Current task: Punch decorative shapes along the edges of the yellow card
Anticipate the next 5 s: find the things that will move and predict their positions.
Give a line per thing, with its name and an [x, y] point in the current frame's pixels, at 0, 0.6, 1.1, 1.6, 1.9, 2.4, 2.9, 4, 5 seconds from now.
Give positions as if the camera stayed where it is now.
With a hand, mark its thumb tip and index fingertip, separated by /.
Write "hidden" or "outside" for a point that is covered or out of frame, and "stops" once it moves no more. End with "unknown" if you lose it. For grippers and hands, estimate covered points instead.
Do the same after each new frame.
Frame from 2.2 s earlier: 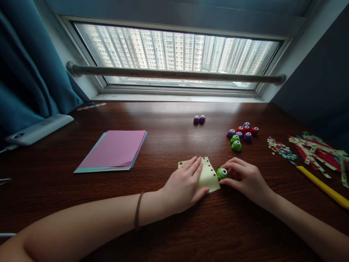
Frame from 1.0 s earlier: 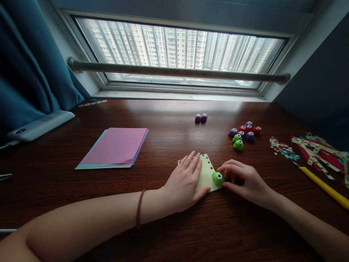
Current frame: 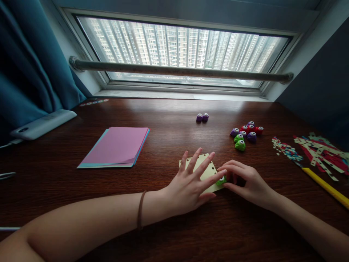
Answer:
green craft punch: [221, 180] [221, 181] hidden hidden hidden hidden [220, 184] [259, 137] [251, 143]
left hand: [214, 193]/[225, 173] [210, 192]/[225, 175] [213, 194]/[219, 177] [215, 196]/[218, 178] [216, 197]/[218, 176] [217, 201]/[219, 176] [216, 200]/[223, 175] [215, 197]/[216, 164] [216, 196]/[217, 166]
right hand: [226, 183]/[220, 174] [226, 184]/[220, 168] [201, 146]/[204, 136] [197, 150]/[201, 143] [196, 150]/[201, 145] [194, 152]/[199, 148] [208, 154]/[205, 147] [261, 143]/[262, 137] [225, 176]/[223, 174]

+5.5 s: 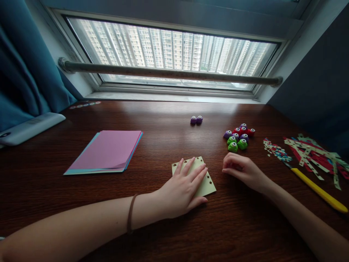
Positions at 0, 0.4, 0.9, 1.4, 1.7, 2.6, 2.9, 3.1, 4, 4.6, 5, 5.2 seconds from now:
purple craft punch: [199, 120] [199, 120] [199, 120] [199, 120] [199, 120] [220, 174] [219, 178] [219, 178] [217, 180] stops
tiny yellow paper cutout: [222, 170] [289, 132] hidden hidden hidden hidden hidden hidden hidden hidden hidden hidden
right hand: [225, 168]/[227, 169] [291, 133]/[292, 130] [279, 135]/[278, 132] [213, 130]/[210, 124] [201, 122]/[197, 117] [220, 183]/[216, 169] [219, 186]/[217, 175] [218, 187]/[218, 176] [215, 188]/[217, 180] [220, 184]/[214, 178] [218, 186]/[216, 177] [218, 187]/[215, 179]

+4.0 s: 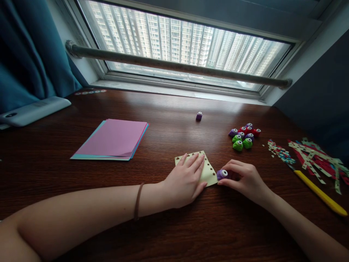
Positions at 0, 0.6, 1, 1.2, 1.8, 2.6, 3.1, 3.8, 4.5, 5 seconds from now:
right hand: [220, 182]/[222, 176] [225, 179]/[219, 173] [222, 181]/[220, 173] [223, 182]/[220, 174] [222, 185]/[217, 176] [223, 183]/[217, 174] [223, 183]/[217, 171] [197, 153]/[200, 143] [193, 154]/[197, 145] [193, 154]/[197, 145]

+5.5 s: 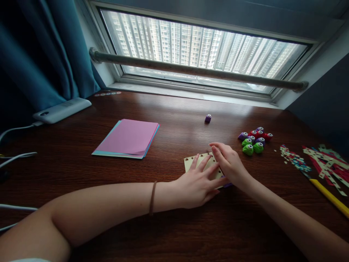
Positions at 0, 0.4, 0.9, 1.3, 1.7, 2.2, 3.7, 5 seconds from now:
yellow card: [206, 172] [205, 171] [206, 171] [205, 171] [206, 171] [205, 171] [206, 171] [206, 164]
purple craft punch: [227, 184] [228, 181] [229, 179] [245, 156] [245, 153] stops
tiny yellow paper cutout: hidden hidden hidden [235, 166] [235, 166] [236, 167] [284, 144] hidden
left hand: [219, 193]/[232, 180] [219, 192]/[234, 178] [220, 192]/[227, 168] [220, 192]/[225, 167] [220, 192]/[225, 167] [220, 192]/[224, 169] [218, 191]/[214, 171] [216, 188]/[217, 182]
right hand: [213, 148]/[210, 145] [232, 179]/[227, 162] [235, 184]/[228, 175] [247, 161]/[246, 153] [246, 157]/[248, 151] [237, 166]/[238, 164] [286, 145]/[288, 142] [219, 123]/[207, 116]

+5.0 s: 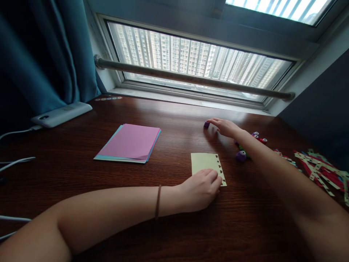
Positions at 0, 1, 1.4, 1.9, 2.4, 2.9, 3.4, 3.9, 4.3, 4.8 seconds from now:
purple craft punch: [207, 125] [234, 167] [233, 171] [231, 173] [230, 173] [226, 174] stops
left hand: [219, 190]/[219, 185] [217, 182]/[213, 162] stops
right hand: [218, 128]/[207, 122] [235, 172]/[231, 165] [234, 179]/[230, 170] [232, 182]/[231, 173] [231, 181]/[229, 172] [231, 181]/[227, 172] [230, 181]/[225, 171] [229, 182]/[225, 169] [221, 147]/[217, 144] [202, 151]/[206, 144]

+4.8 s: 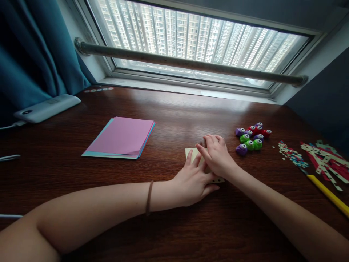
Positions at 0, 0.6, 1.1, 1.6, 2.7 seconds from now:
purple craft punch: [223, 173] [222, 174] [222, 172] [237, 159] [258, 153]
left hand: [218, 189]/[223, 172] [218, 189]/[224, 170] [218, 187]/[223, 160] [213, 178]/[215, 157] outside/[219, 250]
right hand: [197, 146]/[203, 138] [198, 143]/[201, 138] [226, 167]/[224, 154] [237, 163]/[235, 156] [226, 168]/[225, 168]

